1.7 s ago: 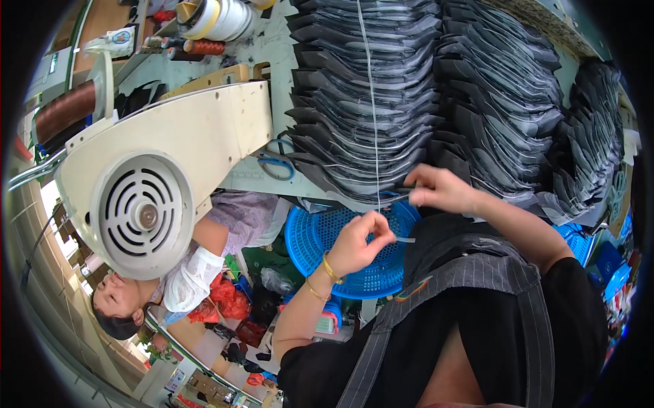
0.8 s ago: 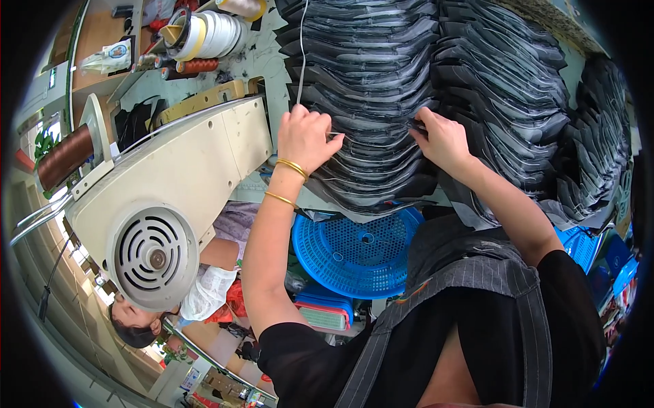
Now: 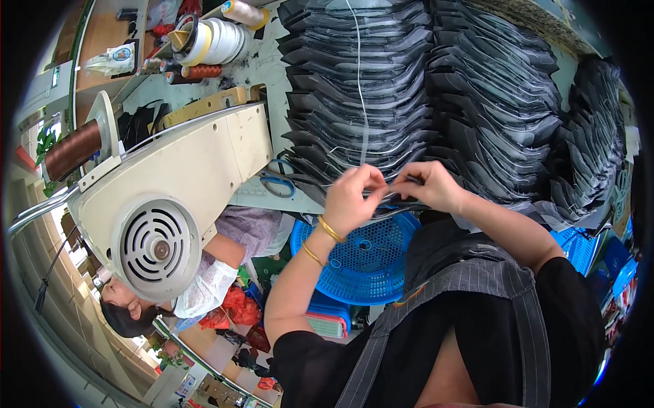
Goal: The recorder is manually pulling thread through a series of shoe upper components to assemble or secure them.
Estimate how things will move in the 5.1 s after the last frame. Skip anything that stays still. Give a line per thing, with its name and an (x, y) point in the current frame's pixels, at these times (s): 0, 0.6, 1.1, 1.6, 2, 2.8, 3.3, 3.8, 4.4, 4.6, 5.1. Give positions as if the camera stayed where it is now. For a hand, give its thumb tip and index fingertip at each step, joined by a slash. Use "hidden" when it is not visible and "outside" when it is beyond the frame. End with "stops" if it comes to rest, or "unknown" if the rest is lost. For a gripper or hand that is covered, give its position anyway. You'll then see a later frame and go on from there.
thin white tape: (364, 158) (312, 108) (296, 105) (380, 155) (307, 108) (368, 162) (334, 102) (300, 104) (284, 81) (311, 114) (333, 100)
small black thread snips: (412, 181) (413, 124) (345, 135) (418, 179) (413, 122) (393, 140) (440, 119) (417, 109) (342, 114) (376, 119) (445, 107)
left hand: (383, 191)/(376, 184) (339, 136)/(329, 137) (317, 137)/(318, 133) (394, 187)/(390, 178) (332, 133)/(327, 134) (378, 195)/(372, 191) (360, 142)/(357, 139) (341, 122)/(336, 124) (320, 107)/(315, 99) (347, 149)/(341, 146) (363, 126)/(356, 126)
right hand: (394, 195)/(394, 188) (404, 132)/(414, 126) (351, 143)/(356, 134) (404, 190)/(406, 179) (404, 127)/(412, 122) (386, 154)/(391, 147) (424, 125)/(429, 122) (407, 114)/(415, 108) (349, 121)/(357, 109) (374, 127)/(383, 119) (426, 116)/(429, 113)

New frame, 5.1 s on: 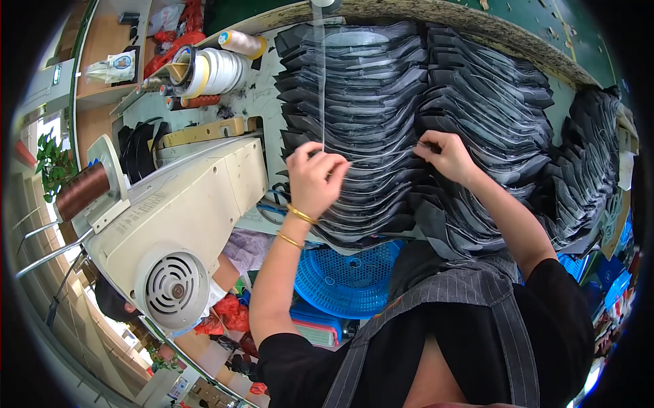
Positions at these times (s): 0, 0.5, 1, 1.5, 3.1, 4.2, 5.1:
thin white tape: (323, 141) (297, 109) (366, 190) (319, 124) (367, 171) (309, 87) (326, 82)
small black thread snips: (431, 147) (399, 120) (406, 188) (419, 127) (409, 213) (409, 88) (410, 103)
left hand: (350, 169)/(344, 169) (325, 136)/(314, 136) (381, 223)/(371, 220) (347, 149)/(345, 146) (387, 223)/(380, 217) (316, 100)/(310, 100) (354, 110)/(348, 108)
right hand: (412, 156)/(416, 153) (388, 135)/(397, 117) (396, 204)/(400, 187) (409, 133)/(410, 127) (397, 233)/(395, 203) (399, 96)/(409, 89) (392, 106)/(395, 103)

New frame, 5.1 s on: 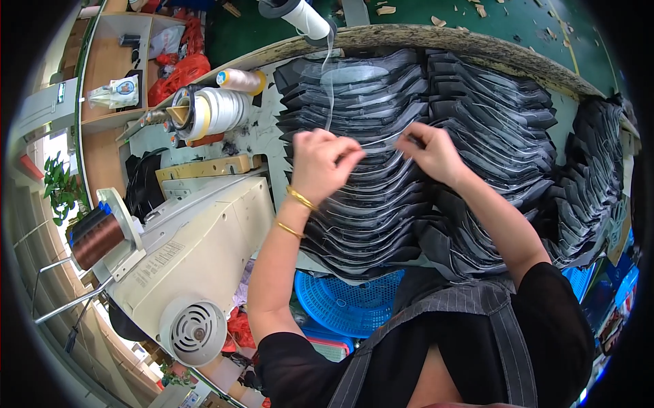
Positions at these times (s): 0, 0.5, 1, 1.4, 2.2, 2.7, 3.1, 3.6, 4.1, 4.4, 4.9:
thin white tape: (329, 124) (305, 114) (289, 92) (350, 184) (319, 90) (293, 101) (294, 96) (293, 96) (274, 86) (289, 103) (325, 86)
small black thread snips: (414, 141) (406, 121) (324, 131) (419, 211) (413, 90) (409, 91) (406, 88) (408, 87) (358, 106) (365, 115) (430, 102)
left hand: (358, 154)/(352, 152) (330, 136)/(320, 143) (312, 125)/(304, 115) (389, 231)/(381, 224) (342, 112)/(337, 109) (331, 123)/(324, 125) (333, 114)/(322, 115) (332, 115)/(323, 117) (316, 114)/(305, 112) (331, 146)/(327, 144) (362, 126)/(357, 120)
right hand: (395, 145)/(399, 141) (397, 125)/(406, 116) (331, 137)/(341, 124) (401, 230)/(400, 203) (396, 97)/(398, 90) (407, 102)/(404, 98) (406, 96)/(408, 90) (408, 98)/(410, 96) (360, 115)/(368, 97) (359, 124)/(370, 117) (411, 112)/(412, 107)

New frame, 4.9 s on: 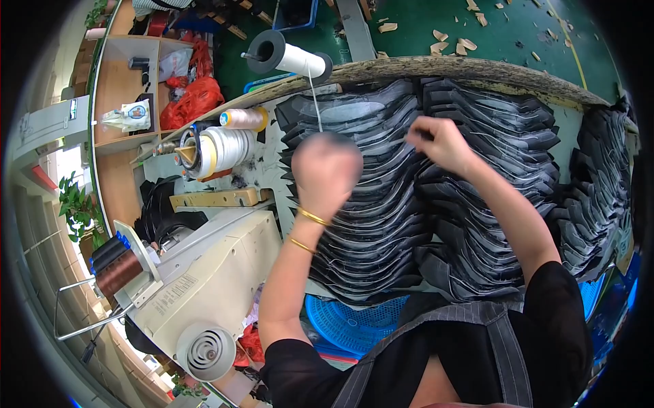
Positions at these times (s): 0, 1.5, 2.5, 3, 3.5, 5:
thin white tape: (320, 126) (296, 112) (385, 144) (376, 139) (316, 128) (341, 99)
small black thread snips: (424, 135) (323, 131) (441, 193) (439, 130) (398, 106) (383, 115)
left hand: (356, 165)/(351, 160) (305, 140)/(306, 133) (406, 186)/(389, 179) (374, 158)/(367, 153) (319, 136)/(313, 138) (347, 125)/(344, 120)
right hand: (405, 147)/(406, 140) (328, 145)/(333, 132) (416, 200)/(413, 181) (421, 135)/(428, 127) (392, 111)/(397, 105) (367, 118)/(368, 114)

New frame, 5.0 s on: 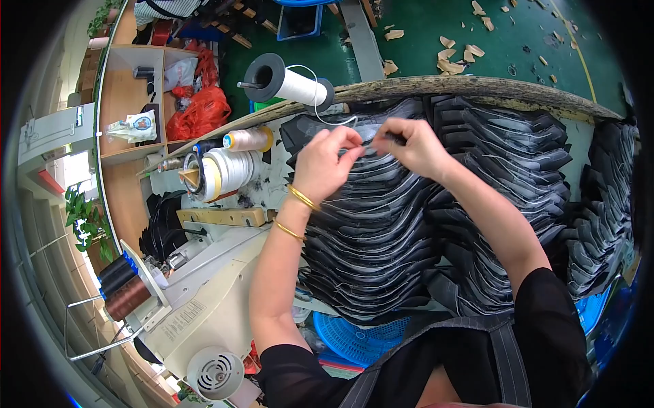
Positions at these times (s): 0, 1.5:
thin white tape: (349, 122) (310, 115)
small black thread snips: (393, 139) (401, 110)
left hand: (356, 151)/(353, 146) (321, 127)/(318, 129)
right hand: (377, 142)/(378, 137) (394, 115)/(404, 106)

